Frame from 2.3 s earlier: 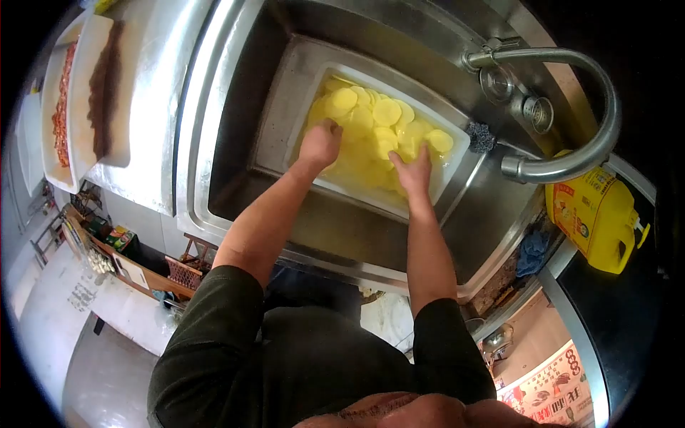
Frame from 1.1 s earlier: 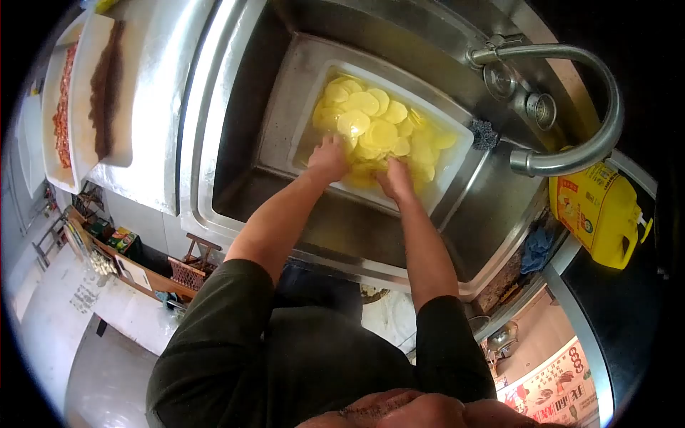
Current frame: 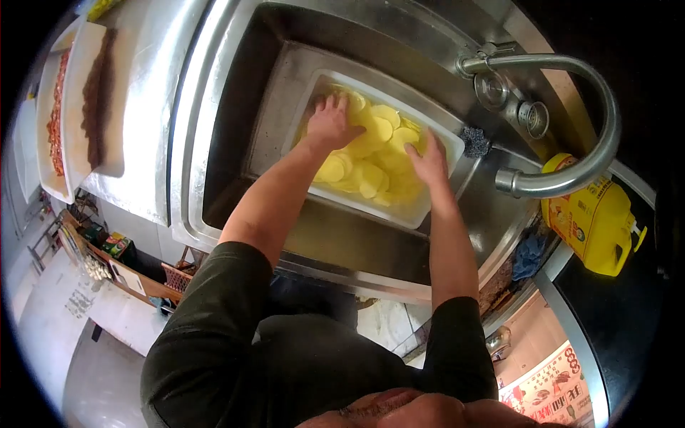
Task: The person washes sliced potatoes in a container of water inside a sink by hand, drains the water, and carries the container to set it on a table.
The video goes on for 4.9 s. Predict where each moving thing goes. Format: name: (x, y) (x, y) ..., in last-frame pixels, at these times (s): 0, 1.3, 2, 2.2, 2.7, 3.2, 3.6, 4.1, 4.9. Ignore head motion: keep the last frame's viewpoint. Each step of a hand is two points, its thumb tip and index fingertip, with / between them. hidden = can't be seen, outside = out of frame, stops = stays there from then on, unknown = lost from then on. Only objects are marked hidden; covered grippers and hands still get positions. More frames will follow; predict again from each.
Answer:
left hand: (360, 128)/(344, 94) (374, 135)/(359, 120) (347, 150)/(339, 130) (341, 161)/(329, 134) (337, 165)/(330, 131) (346, 175)/(332, 149) (357, 140)/(350, 137) (349, 137)/(340, 131) (355, 163)/(359, 150)
right hand: (410, 142)/(427, 130) (398, 131)/(398, 125) (402, 167)/(420, 149) (376, 176)/(407, 151) (409, 156)/(412, 156) (365, 165)/(371, 156) (412, 177)/(413, 175) (359, 183)/(381, 163) (397, 152)/(407, 142)

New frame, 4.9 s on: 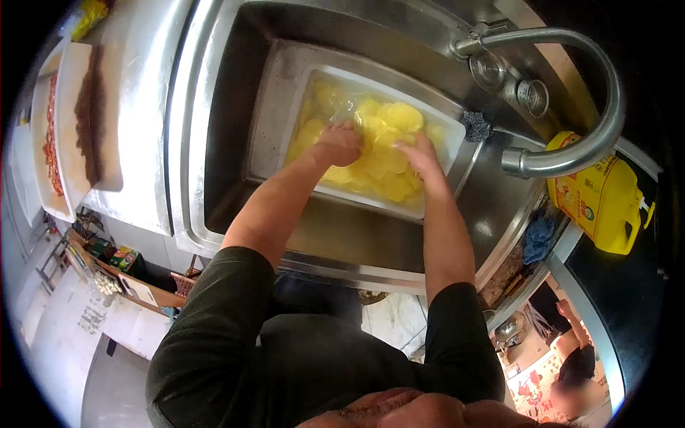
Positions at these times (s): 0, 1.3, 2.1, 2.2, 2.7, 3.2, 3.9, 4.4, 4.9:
left hand: (356, 156)/(358, 143) (357, 167)/(337, 140) (334, 121)/(327, 121) (339, 111)/(331, 111) (343, 144)/(349, 119) (351, 144)/(352, 110) (349, 152)/(340, 131) (343, 165)/(336, 139) (346, 149)/(343, 141)
right hand: (397, 142)/(407, 131) (384, 167)/(387, 160) (407, 156)/(420, 145) (394, 164)/(412, 145) (371, 151)/(377, 139) (376, 137)/(385, 121) (384, 147)/(401, 125) (393, 157)/(408, 144) (391, 155)/(396, 142)

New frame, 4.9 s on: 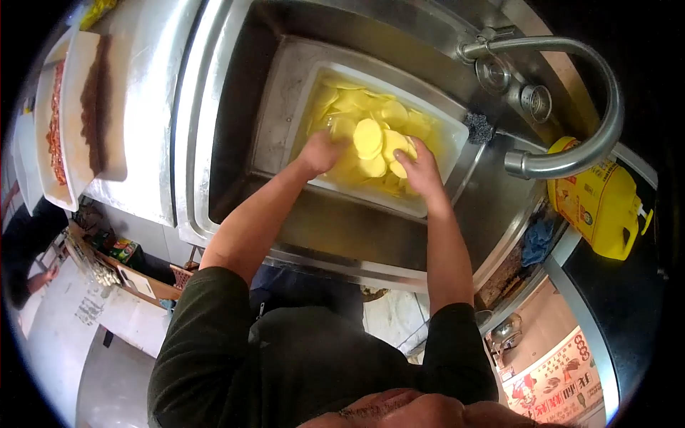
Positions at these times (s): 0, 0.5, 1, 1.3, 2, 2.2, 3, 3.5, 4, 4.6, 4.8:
white rectangular plastic container: (378, 137) (378, 137) (378, 137) (378, 137) (378, 137) (378, 137) (372, 141) (400, 175) (430, 230) (465, 264) (469, 268)
pile of yellow potato slices: (376, 136) (376, 137) (375, 134) (374, 136) (375, 132) (375, 128) (371, 137) (399, 170) (433, 218) (465, 259) (468, 264)
left hand: (351, 146)/(348, 138) (362, 123)/(366, 103) (355, 125)/(347, 99) (356, 146)/(350, 120) (335, 148)/(318, 123) (342, 157)/(326, 128) (293, 129)/(285, 121) (311, 155)/(302, 156) (341, 208)/(329, 198) (408, 248)/(396, 235) (414, 244)/(403, 229)
right hand: (396, 153)/(401, 141) (348, 166)/(356, 148) (372, 157)/(376, 158) (420, 160)/(436, 146) (395, 176)/(417, 160) (372, 166)/(393, 153) (438, 159)/(442, 159) (476, 189)/(477, 191) (503, 234)/(502, 234) (516, 280)/(516, 277) (516, 286)/(513, 288)

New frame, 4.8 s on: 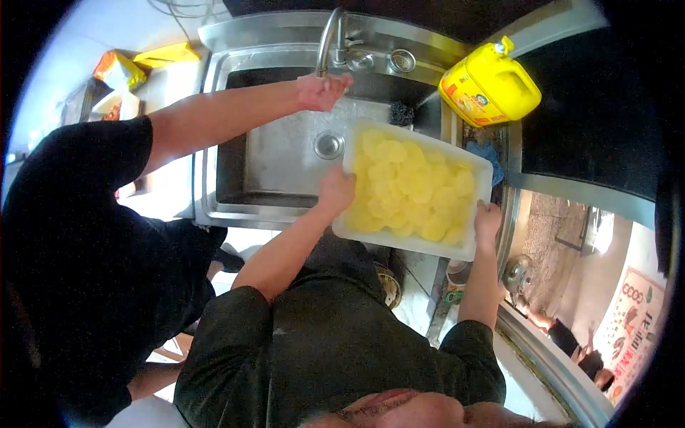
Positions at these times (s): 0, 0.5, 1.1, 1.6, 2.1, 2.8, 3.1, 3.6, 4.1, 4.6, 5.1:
white rectangular plastic container: (413, 188) (424, 193) (426, 184) (424, 182) (422, 180) (421, 178) (421, 175) (421, 173) stops
pile of yellow potato slices: (413, 187) (423, 190) (426, 184) (424, 182) (422, 181) (421, 178) (419, 174) (418, 171) stops
left hand: (352, 175)/(344, 172) (368, 176)/(359, 175) (409, 172)/(396, 138) (415, 170)/(396, 134) (412, 169)/(397, 135) (409, 165)/(401, 132) (407, 163)/(397, 130) (405, 164)/(395, 130) (404, 165)/(394, 133) (405, 169)/(397, 136) (410, 162)/(404, 133)
right hand: (481, 200)/(483, 207) (486, 197)/(488, 206) (487, 194)/(490, 201) (485, 195)/(488, 204) (485, 195)/(489, 202) (486, 194)/(492, 201) (487, 189)/(493, 196) (488, 186)/(494, 188) (488, 182)/(494, 187) (488, 183)/(493, 185) (487, 187)/(490, 192)

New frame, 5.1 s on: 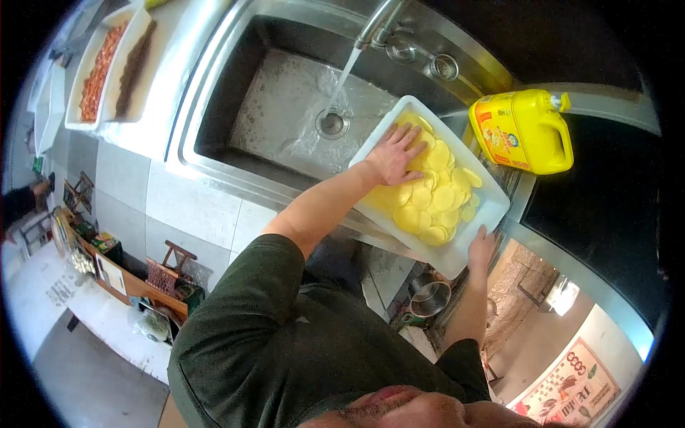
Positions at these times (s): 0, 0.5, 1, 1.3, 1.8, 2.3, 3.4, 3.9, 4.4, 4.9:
round metal sink strainer: (443, 67) (443, 67) (440, 72) (372, 101) (332, 124) stops
left hand: (421, 175)/(425, 142) (437, 168)/(441, 153) (434, 84)/(440, 83) (366, 116)/(371, 114) (329, 142)/(333, 130) (423, 80)/(425, 71) (419, 110)/(414, 100) (435, 176)/(433, 139) (430, 172)/(423, 136) (425, 172)/(416, 137)

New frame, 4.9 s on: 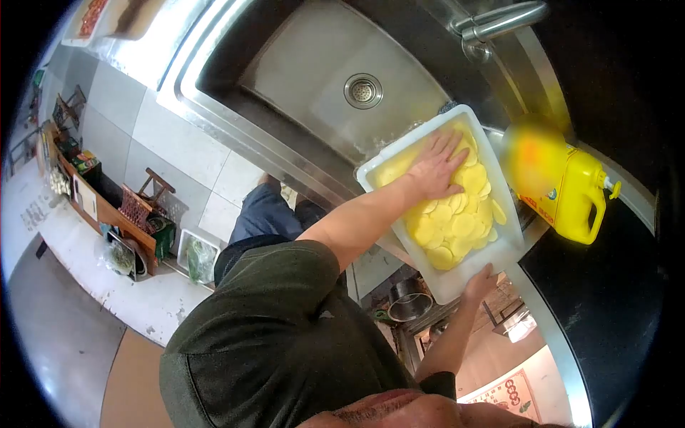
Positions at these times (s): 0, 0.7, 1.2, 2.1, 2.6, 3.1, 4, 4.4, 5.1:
white rectangular plastic container: (442, 201) (445, 202) (444, 201) (453, 206) (454, 209) (459, 218) (453, 221) (430, 212) (422, 217)
pile of yellow potato slices: (442, 197) (446, 197) (445, 196) (453, 198) (449, 199) (451, 205) (444, 204) (426, 193) (420, 194)
left hand: (462, 190)/(467, 150) (457, 181)/(461, 145) (447, 176)/(448, 141) (430, 167)/(434, 132) (431, 135)/(406, 129) (430, 132)/(398, 132) (453, 118)/(417, 107) (453, 105)/(424, 92) (424, 113)/(424, 69)
right hand: (492, 264)/(491, 266) (493, 265)/(492, 268) (492, 266)/(493, 268) (494, 268)/(491, 271) (495, 270)/(495, 272) (500, 273)/(501, 271) (466, 302)/(471, 289) (424, 316)/(434, 305) (398, 327)/(427, 301)

